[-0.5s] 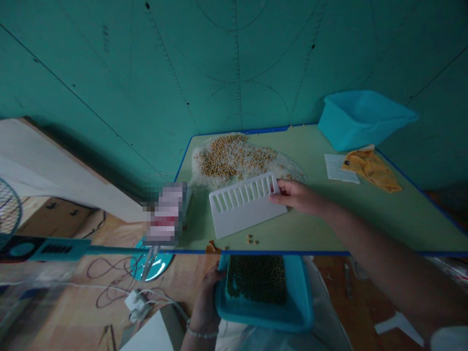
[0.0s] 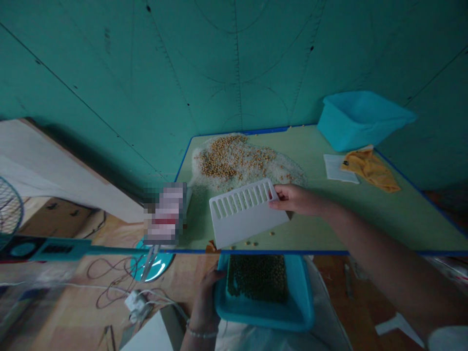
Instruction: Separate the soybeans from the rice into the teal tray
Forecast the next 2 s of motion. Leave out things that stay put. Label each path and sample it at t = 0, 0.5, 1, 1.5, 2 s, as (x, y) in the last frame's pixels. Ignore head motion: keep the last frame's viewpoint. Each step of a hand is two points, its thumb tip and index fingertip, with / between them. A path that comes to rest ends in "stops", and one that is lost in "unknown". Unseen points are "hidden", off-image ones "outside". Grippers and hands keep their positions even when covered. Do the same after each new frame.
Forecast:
white slotted plastic scraper: (247, 213) (249, 204) (318, 213) (300, 222) (286, 216)
right hand: (267, 209)/(266, 203) (270, 202)/(269, 197) (343, 215)/(333, 213) (325, 222)/(312, 216) (310, 217)/(298, 210)

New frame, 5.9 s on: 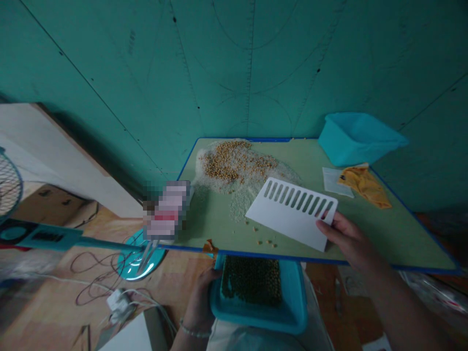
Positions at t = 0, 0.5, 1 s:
white slotted plastic scraper: (294, 213) (308, 217) (337, 248)
right hand: (315, 220)/(308, 216) (331, 225)/(324, 220) (366, 253)/(357, 247)

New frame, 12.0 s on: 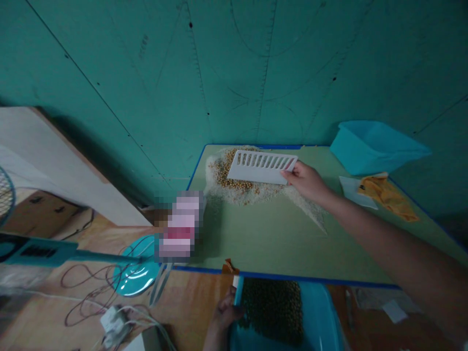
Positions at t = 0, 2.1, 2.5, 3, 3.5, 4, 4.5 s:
white slotted plastic scraper: (263, 167) (264, 193) (269, 198) (266, 202) (263, 195) (267, 204) (284, 212)
teal tray with beans: (285, 318) (273, 313) (274, 315) stops
left hand: (241, 311)/(236, 312) (229, 296)/(229, 289) (230, 298)/(231, 295) (232, 296)/(235, 289) (231, 298)/(234, 291) (233, 301)/(237, 287) (233, 297)/(231, 293)
right hand: (280, 173)/(277, 169) (282, 189)/(283, 192) (286, 193)/(287, 196) (287, 198)/(285, 201) (282, 193)/(276, 191) (290, 204)/(285, 204) (306, 214)/(300, 212)

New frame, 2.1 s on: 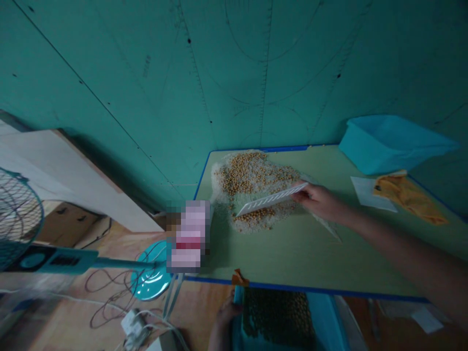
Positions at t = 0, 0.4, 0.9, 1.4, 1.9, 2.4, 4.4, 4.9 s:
white slotted plastic scraper: (271, 200) (277, 205) (274, 209) (270, 202) (274, 211) (293, 219) (354, 267) (366, 224)
teal tray with beans: (287, 325) (289, 328) (289, 329) (290, 328) (291, 329) (292, 329) (298, 333) (297, 334)
right hand: (290, 195)/(291, 198) (294, 200)/(295, 202) (295, 204)/(293, 207) (289, 199)/(284, 197) (299, 211)/(294, 211) (316, 221)/(310, 219) (383, 270)/(380, 273) (392, 242)/(386, 236)

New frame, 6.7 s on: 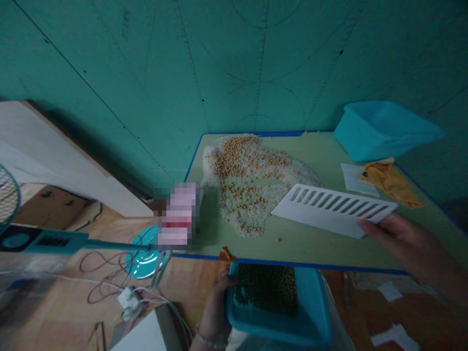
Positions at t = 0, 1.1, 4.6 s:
white slotted plastic scraper: (333, 210) (326, 229) (299, 223)
right hand: (354, 221)/(352, 220) (349, 233)/(343, 233) (324, 233)/(317, 233)

